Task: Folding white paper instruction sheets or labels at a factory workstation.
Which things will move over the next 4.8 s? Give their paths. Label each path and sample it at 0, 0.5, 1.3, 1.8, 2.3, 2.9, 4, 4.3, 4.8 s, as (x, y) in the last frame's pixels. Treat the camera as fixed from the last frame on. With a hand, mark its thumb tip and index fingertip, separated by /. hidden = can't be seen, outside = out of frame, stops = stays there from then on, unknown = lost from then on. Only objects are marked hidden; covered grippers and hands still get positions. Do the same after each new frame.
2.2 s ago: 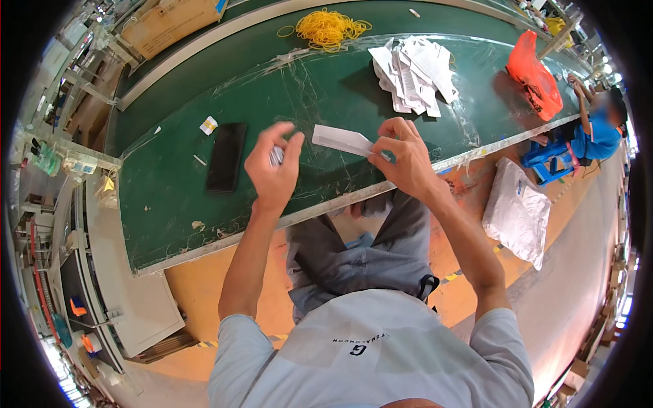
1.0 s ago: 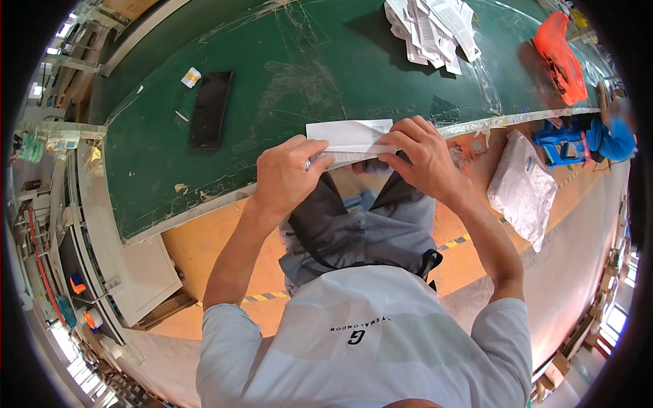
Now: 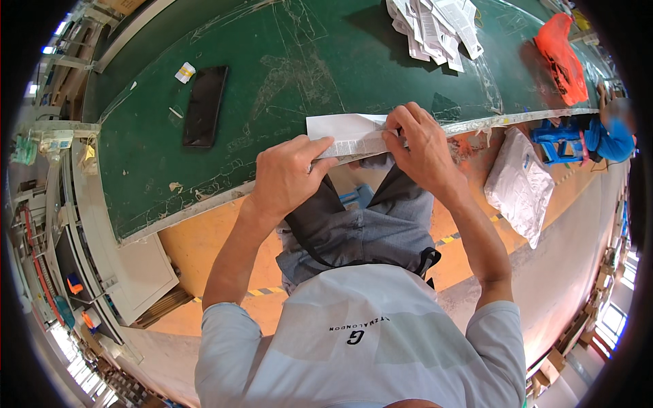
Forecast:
white printed instruction sheet: (349, 136) (350, 132) (351, 126) (351, 129) (352, 127) (353, 127) (350, 125) (354, 123) (343, 123)
left hand: (331, 161)/(330, 140) (321, 156)/(325, 138) (315, 132)/(308, 132) (309, 142)/(306, 133) (314, 126)/(302, 132) (315, 125)/(301, 129) (323, 156)/(343, 133) (273, 149)/(292, 130) (308, 130)/(309, 119)
right hand: (391, 132)/(395, 130) (401, 150)/(393, 137) (391, 129)/(397, 129) (392, 143)/(397, 137) (389, 130)/(400, 133) (384, 129)/(395, 115) (410, 159)/(393, 136) (400, 156)/(395, 140) (374, 146)/(379, 137)

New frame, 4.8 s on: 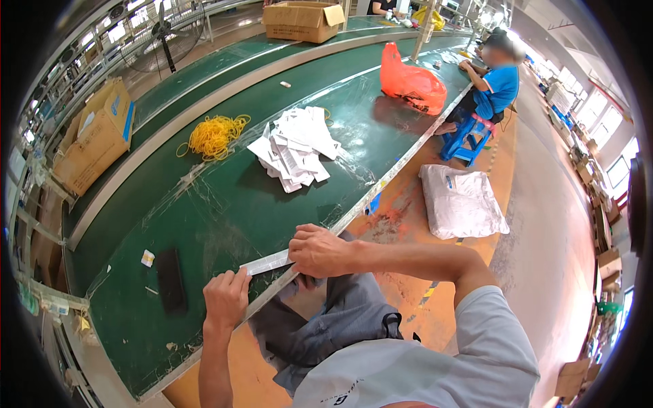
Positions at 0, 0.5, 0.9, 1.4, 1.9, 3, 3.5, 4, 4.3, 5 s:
white printed instruction sheet: (268, 263) (280, 236) (282, 214) (273, 210) (278, 224) (293, 254) (291, 251) stops
bundle of small folded white sheets: hidden (229, 258) (232, 253) (236, 248) (237, 242) hidden hidden hidden hidden hidden
left hand: (248, 278)/(244, 271) (245, 250)/(245, 251) (257, 238)/(260, 242) (255, 234)/(258, 238) (253, 232)/(250, 224) (290, 282)/(298, 269) (292, 281)/(295, 266) (289, 280)/(295, 266) (277, 267)/(283, 251) (276, 265)/(282, 247)
right hand: (297, 268)/(297, 260) (303, 221)/(303, 221) (303, 173)/(302, 189) (277, 195)/(269, 204) (295, 224)/(282, 215) (310, 263)/(307, 258) (295, 249)/(306, 243) (291, 245)/(305, 244) (289, 245)/(304, 244) (314, 276)/(298, 258)

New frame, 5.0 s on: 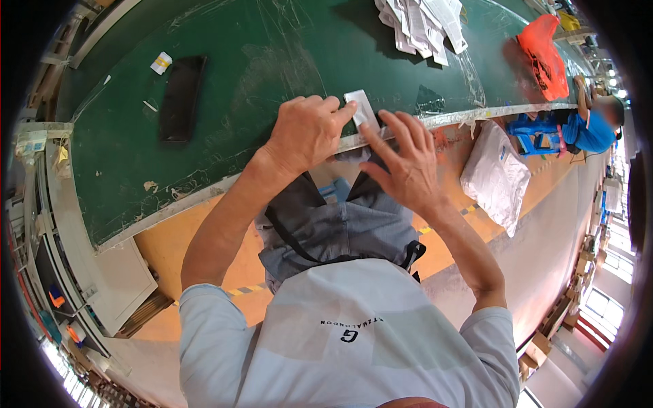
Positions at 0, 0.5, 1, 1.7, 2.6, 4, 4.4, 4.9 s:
left hand: (335, 122)/(353, 105) (336, 125)/(351, 110) (352, 131)/(353, 115) (347, 120)/(352, 115) (351, 121)/(348, 114) (342, 109)/(347, 101) (345, 119)/(346, 101) (349, 113)/(343, 104)
right hand: (372, 159)/(369, 129) (368, 152)/(367, 124) (370, 150)/(366, 136) (368, 125)/(375, 122) (370, 162)/(364, 143) (365, 117)/(366, 111) (359, 104)/(365, 103) (361, 102)/(366, 99)

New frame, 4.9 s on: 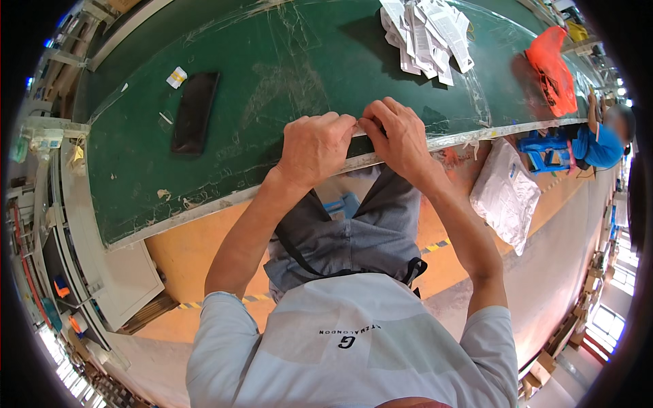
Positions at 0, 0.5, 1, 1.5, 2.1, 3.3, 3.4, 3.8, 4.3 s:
white printed instruction sheet: (358, 129) (358, 120) (366, 100) (341, 91) (337, 74) hidden hidden hidden hidden
bundle of small folded white sheets: hidden hidden (335, 108) (315, 95) (317, 94) (319, 108) (322, 111) (325, 120) (321, 115)
left hand: (354, 132)/(349, 124) (352, 119)/(347, 113) (359, 100)/(355, 100) (286, 54)/(339, 69) (327, 68)/(336, 58) (340, 94)/(331, 67) (342, 99)/(336, 70) (341, 102)/(339, 71) (335, 89)/(331, 73)
right hand: (366, 122)/(371, 119) (368, 120)/(371, 116) (368, 107)/(368, 99) (350, 88)/(344, 90) (346, 82)/(350, 81) (325, 123)/(316, 87) (326, 124)/(318, 92) (328, 123)/(323, 102) (319, 125)/(312, 96)

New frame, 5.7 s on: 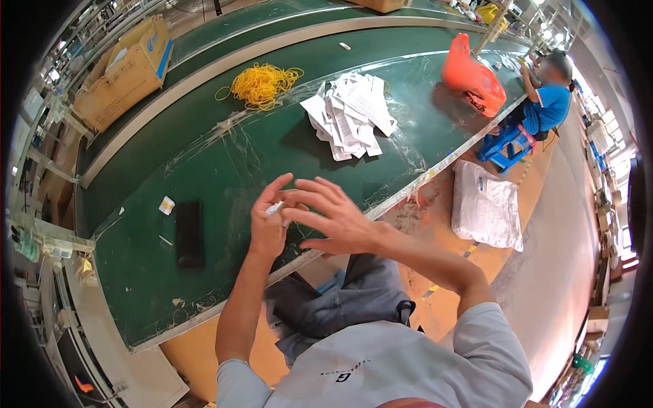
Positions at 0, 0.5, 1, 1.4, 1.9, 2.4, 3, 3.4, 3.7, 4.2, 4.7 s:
bundle of small folded white sheets: (273, 209) hidden hidden hidden hidden hidden (264, 229) (263, 240) (268, 241) hidden hidden
white printed instruction sheet: (370, 109) (364, 118) (374, 108) (393, 90) (330, 163) (334, 168) (318, 213) (313, 229) (321, 230) (321, 235) (318, 240)
left hand: (294, 199)/(289, 176) (305, 178)/(306, 179) (302, 168)/(304, 170) (299, 159)/(304, 161) (280, 160)/(290, 161) (304, 168)/(302, 176) (291, 212)/(288, 218) (289, 231)/(286, 235) (293, 233)/(291, 230) (298, 260)/(300, 241) (291, 260)/(297, 250)
right hand: (311, 235)/(293, 213) (371, 145)/(379, 121) (387, 128)/(389, 126) (410, 109)/(402, 114) (359, 163)/(356, 169) (375, 167)/(368, 171) (347, 204)/(345, 208) (346, 216)/(339, 208) (348, 206)/(346, 210) (346, 210)/(349, 218) (357, 238)/(348, 218)

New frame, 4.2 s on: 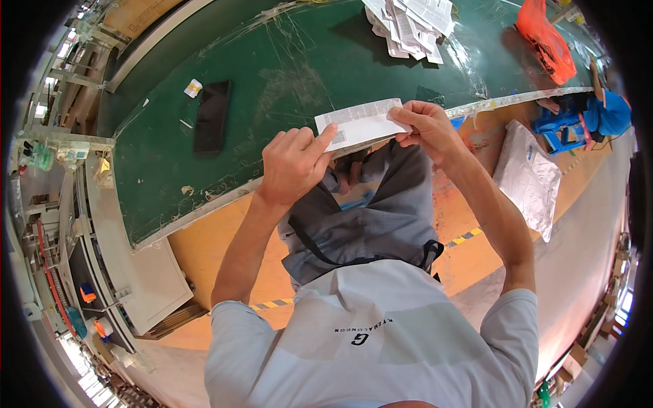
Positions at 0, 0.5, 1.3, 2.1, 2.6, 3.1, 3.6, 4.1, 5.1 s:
white printed instruction sheet: (360, 123) (357, 130) (356, 129) (357, 125) (351, 130) (356, 133) (356, 136) (357, 142) (351, 125)
left hand: (328, 151)/(335, 126) (321, 152)/(330, 140) (325, 135)/(317, 140) (325, 136)/(313, 140) (363, 161)/(364, 135) (334, 156)/(326, 135) (317, 147)/(311, 144) (314, 155)/(307, 157) (336, 160)/(333, 155)
right hand: (393, 108)/(394, 118) (399, 142)/(394, 115) (387, 118)/(398, 119) (361, 154)/(349, 126) (393, 162)/(381, 126) (392, 145)/(393, 135) (388, 128)/(391, 126) (392, 136)/(397, 134) (365, 151)/(347, 137)

